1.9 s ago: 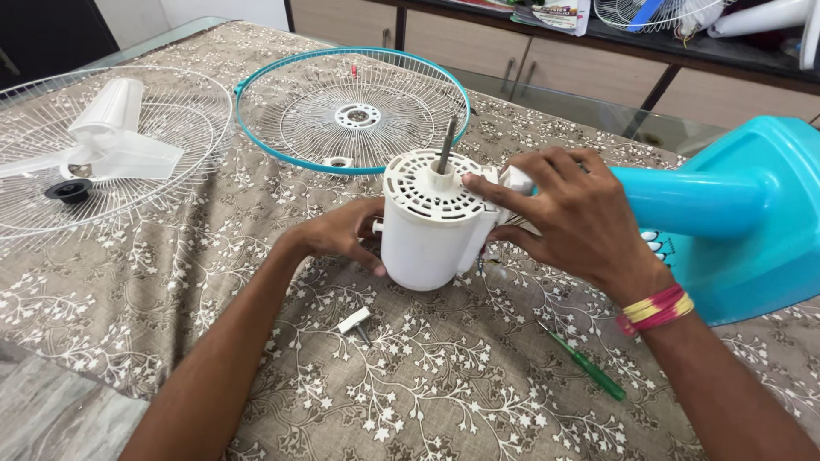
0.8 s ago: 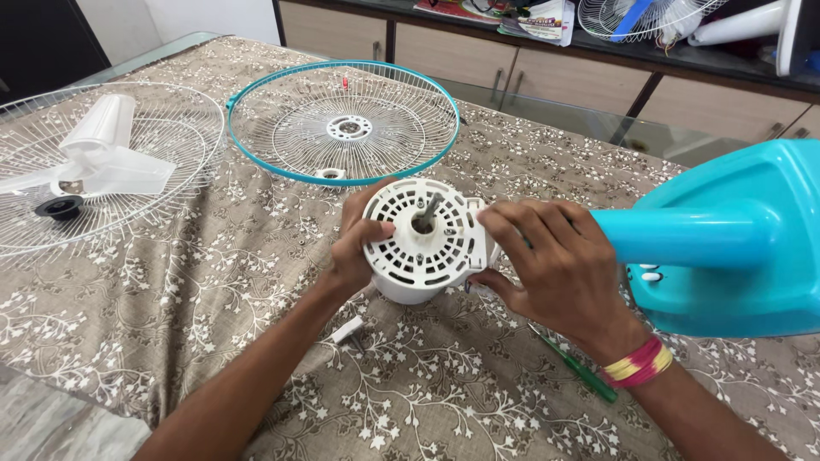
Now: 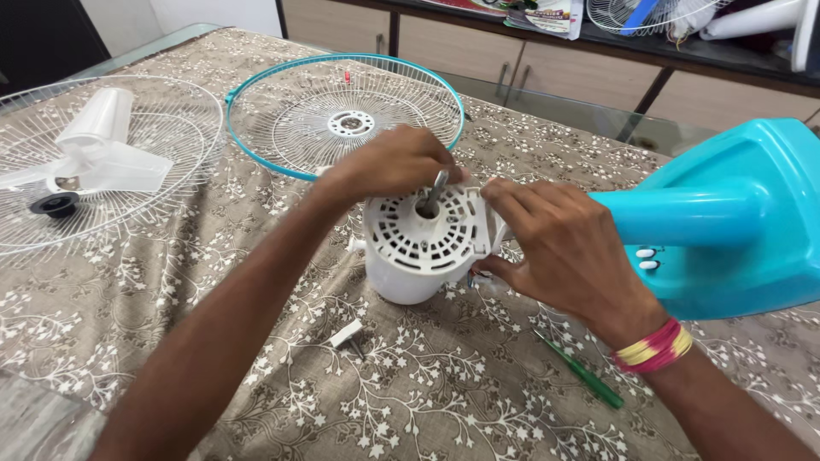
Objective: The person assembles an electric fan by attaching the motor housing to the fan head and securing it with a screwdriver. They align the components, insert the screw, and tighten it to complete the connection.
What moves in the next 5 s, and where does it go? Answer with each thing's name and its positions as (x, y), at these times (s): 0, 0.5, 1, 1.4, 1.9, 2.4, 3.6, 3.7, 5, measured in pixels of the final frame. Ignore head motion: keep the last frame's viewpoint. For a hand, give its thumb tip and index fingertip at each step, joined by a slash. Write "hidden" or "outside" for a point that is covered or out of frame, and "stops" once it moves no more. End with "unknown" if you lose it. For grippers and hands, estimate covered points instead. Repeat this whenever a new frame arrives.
white fan motor housing: (420, 243) (429, 236) (414, 236) (410, 236) (413, 236) (413, 238) (405, 234) (406, 235) (426, 241)
turquoise fan stand with base: (717, 220) (721, 211) (706, 205) (705, 203) (692, 192) (693, 198) (681, 198) (685, 197) (675, 205)
left hand: (457, 172)/(453, 179) (468, 175)/(471, 175) (474, 184)/(469, 198) (455, 174)/(472, 185) (459, 159)/(447, 187) (440, 157)/(448, 178) (372, 228)/(381, 161) (373, 231)/(381, 158) (424, 286)/(437, 240)
right hand: (471, 270)/(488, 193) (493, 244)/(501, 159) (484, 248)/(498, 159) (472, 244)/(476, 196) (482, 220)/(462, 186) (476, 251)/(483, 207) (440, 269)/(441, 213) (444, 268)/(438, 224) (578, 259)/(549, 217)

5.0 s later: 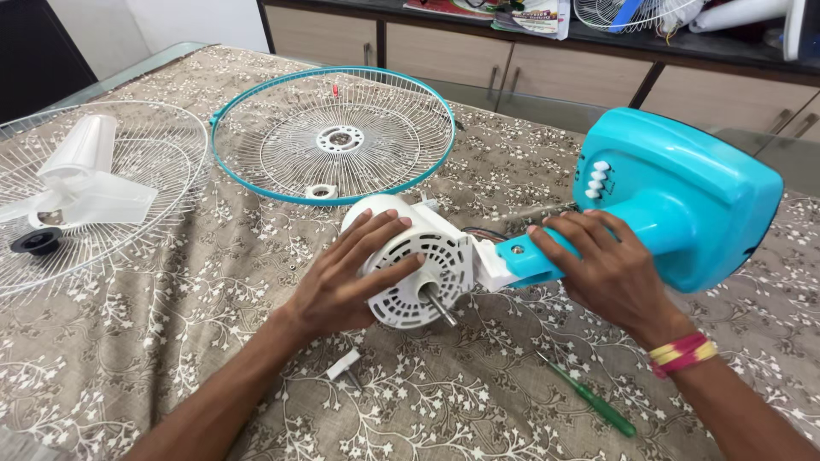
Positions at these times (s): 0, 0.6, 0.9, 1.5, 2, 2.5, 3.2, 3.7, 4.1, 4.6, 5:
white fan motor housing: (410, 262) (408, 265) (404, 266) (402, 264) (412, 276) (399, 264) (385, 257) (409, 272) (394, 251) (383, 252) (384, 259)
turquoise fan stand with base: (660, 211) (650, 216) (646, 216) (644, 227) (650, 228) (648, 226) (656, 214) (546, 49) (419, 17) (400, 2) (410, 10)
green screwdriver: (592, 398) (592, 398) (592, 398) (592, 398) (592, 398) (583, 314) (615, 237) (673, 99) (467, 86) (427, 180) (407, 188)
left hand: (412, 307)/(420, 263) (366, 241)/(363, 195) (357, 223)/(357, 208) (381, 219)/(383, 205) (454, 239)/(454, 207) (484, 319)/(496, 257) (469, 310)/(471, 262) (433, 236)/(435, 203) (391, 162)/(401, 166) (309, 124)/(375, 154) (307, 124)/(381, 149)
right hand: (566, 270)/(534, 231) (511, 311)/(509, 240) (461, 283)/(466, 248) (453, 290)/(466, 262) (573, 360)/(598, 352) (596, 330)/(591, 320) (585, 277)/(578, 231) (559, 116)/(630, 20) (416, 125)/outside (419, 192)/(401, 170) (409, 204)/(416, 180)

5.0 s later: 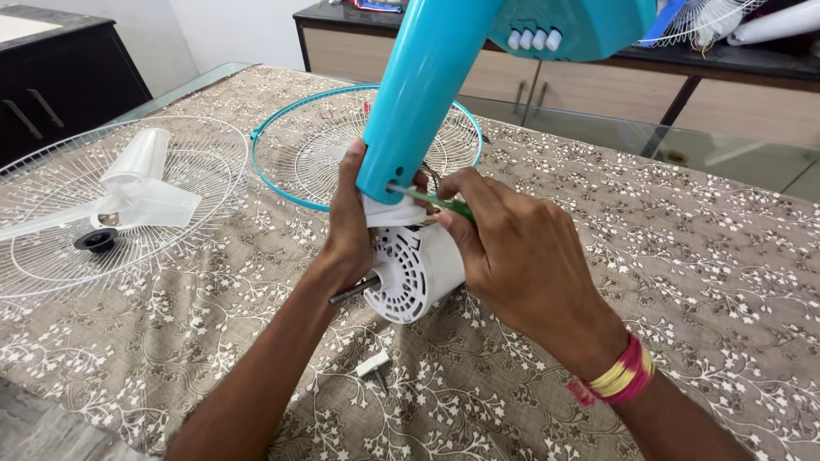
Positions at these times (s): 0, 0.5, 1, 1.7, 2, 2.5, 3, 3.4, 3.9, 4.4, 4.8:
white fan motor housing: (416, 269) (416, 268) (419, 269) (432, 273) (436, 275) (457, 283) (468, 284) (471, 284) (458, 281) (446, 273) (445, 271)
turquoise fan stand with base: (448, 45) (433, 50) (437, 51) (451, 47) (469, 43) (541, 48) (617, 62) (627, 61) (526, 52) (458, 65) (447, 65)
green screwdriver: (442, 202) (440, 203) (435, 199) (453, 206) (497, 203) (539, 233) (562, 261) (583, 280) (523, 246) (500, 222) (502, 222)
left hand: (352, 144)/(417, 167) (352, 146)/(413, 168) (355, 149)/(414, 170) (377, 158)/(431, 185) (386, 157)/(437, 189) (445, 179)/(462, 216) (510, 203)/(490, 193) (517, 206)/(505, 202) (438, 182)/(468, 214) (406, 169)/(458, 193) (399, 165)/(452, 179)
right hand: (443, 217)/(450, 195) (441, 218)/(435, 193) (445, 215)/(437, 192) (480, 224)/(463, 203) (498, 214)/(460, 197) (527, 237)/(523, 226) (587, 260)/(559, 278) (551, 285)/(549, 260) (528, 250)/(511, 238) (493, 228)/(478, 209) (493, 221)/(479, 206)

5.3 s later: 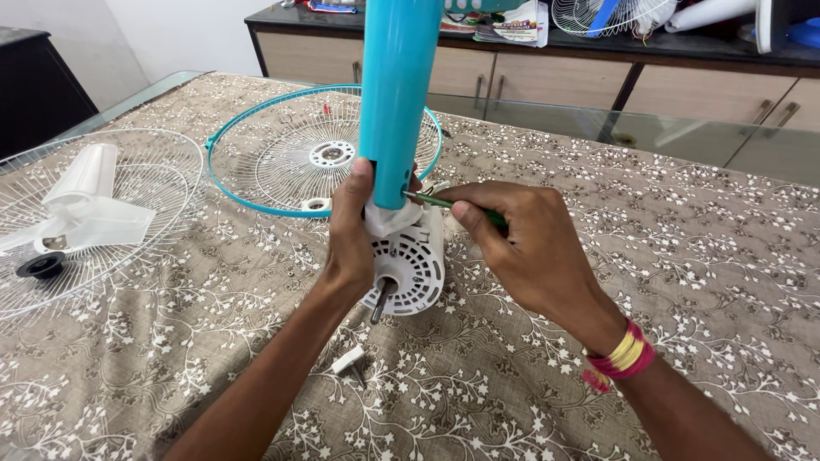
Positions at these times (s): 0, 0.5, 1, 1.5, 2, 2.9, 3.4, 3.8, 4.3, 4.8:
white fan motor housing: (406, 264) (409, 266) (415, 267) (422, 267) (422, 267) (426, 268) (430, 269) (427, 267) (414, 258) (421, 243)
turquoise fan stand with base: (400, 51) (397, 54) (411, 48) (413, 48) (417, 45) (426, 39) (427, 38) (436, 36) (471, 36) (622, 57)
green screwdriver: (455, 206) (463, 209) (487, 203) (493, 200) (497, 200) (492, 210) (498, 217) (505, 207) (571, 184) (596, 191)
left hand: (354, 163)/(412, 186) (360, 170)/(412, 191) (374, 175)/(416, 196) (384, 179)/(414, 192) (394, 183)/(418, 173) (399, 187)/(421, 178) (405, 188)/(423, 182) (412, 198)/(426, 189) (436, 212)/(437, 197) (512, 240)/(485, 214)
right hand: (455, 206)/(441, 199) (445, 221)/(449, 188) (462, 207)/(462, 196) (487, 199)/(469, 190) (481, 211)/(481, 200) (488, 202)/(487, 197) (484, 220)/(488, 217) (489, 217)/(490, 213) (529, 182)/(517, 192) (541, 211)/(548, 167)

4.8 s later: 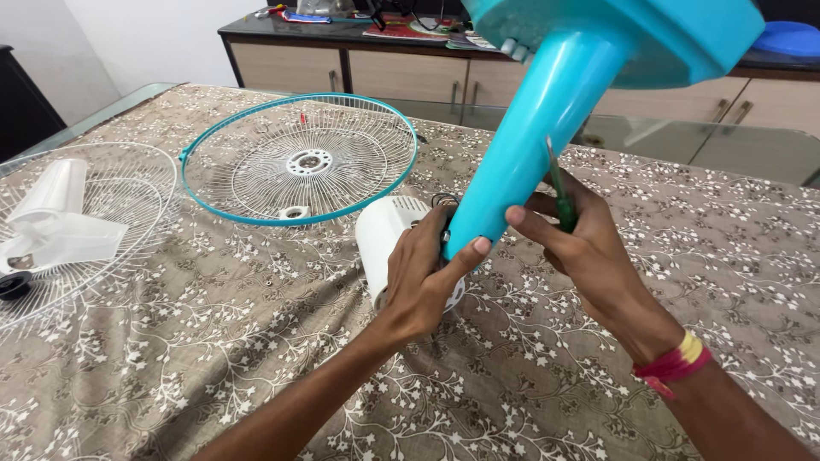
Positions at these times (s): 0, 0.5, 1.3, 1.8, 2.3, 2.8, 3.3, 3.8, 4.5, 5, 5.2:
white fan motor housing: (400, 250) (412, 256) (426, 258) (433, 249) (439, 248) (441, 247) (437, 246) (439, 244) (436, 252) (441, 256) (442, 254)
turquoise fan stand with base: (577, 70) (586, 97) (642, 151) (662, 199) (683, 231) (689, 232) (685, 231) stops
green screwdriver: (561, 195) (577, 189) (622, 220) (635, 238) (591, 294) (597, 294) (599, 290) (601, 291) (577, 287) (544, 323) (572, 333)
small metal pivot bolt: hidden hidden (517, 246) (531, 256) (544, 266) (547, 266) (548, 261) hidden hidden hidden hidden
left hand: (485, 243)/(460, 220) (474, 230)/(475, 235) (509, 251)/(516, 240) (539, 277)/(546, 239) (535, 289)/(552, 263) (535, 291)/(553, 263) (542, 269)/(550, 256) (539, 262)/(543, 238) (536, 212)/(520, 229) (522, 222)/(500, 241) (512, 243)/(489, 249)
right hand: (511, 214)/(517, 173) (527, 219)/(543, 206) (569, 242)/(580, 229) (590, 253)/(605, 261) (580, 277)/(549, 297) (571, 279)/(560, 299) (570, 283)/(561, 292) (571, 283)/(569, 297) (545, 319)/(545, 312) (557, 334)/(536, 302) (578, 355)/(560, 321)

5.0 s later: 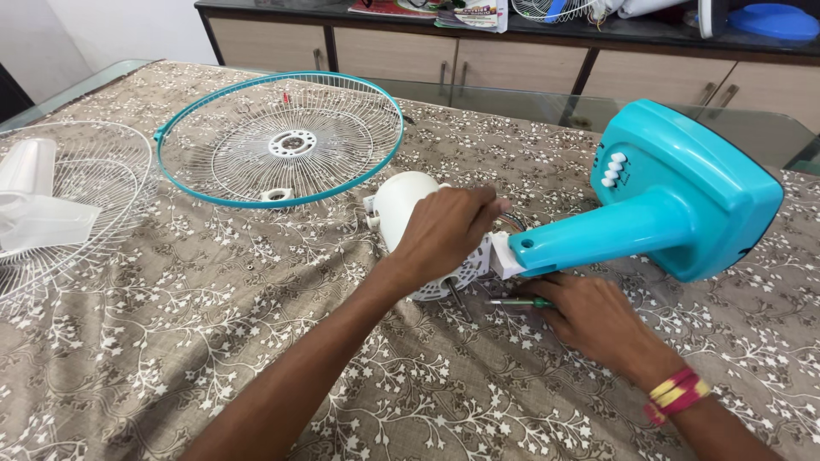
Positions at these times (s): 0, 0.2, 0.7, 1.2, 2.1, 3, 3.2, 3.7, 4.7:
turquoise fan stand with base: (666, 209) (666, 209) (671, 209) (685, 194) (684, 177) (678, 209) (691, 219) (740, 225) (674, 180)
green screwdriver: (528, 302) (556, 311) stops
left hand: (505, 199)/(483, 220) (495, 221)/(472, 228) (483, 217)/(472, 222) (474, 217)/(462, 224) (469, 220)/(459, 224) (469, 217)/(454, 227) (471, 217)/(457, 227) (472, 219)/(458, 227) (479, 212)/(476, 222)
right hand: (541, 313)/(520, 282) (561, 333)/(544, 300) (564, 285)/(536, 216) (594, 248)/(575, 209) (569, 216)/(545, 217) (569, 250)/(525, 202) (578, 257)/(539, 201) (589, 216)/(576, 202) (567, 235)/(525, 200)

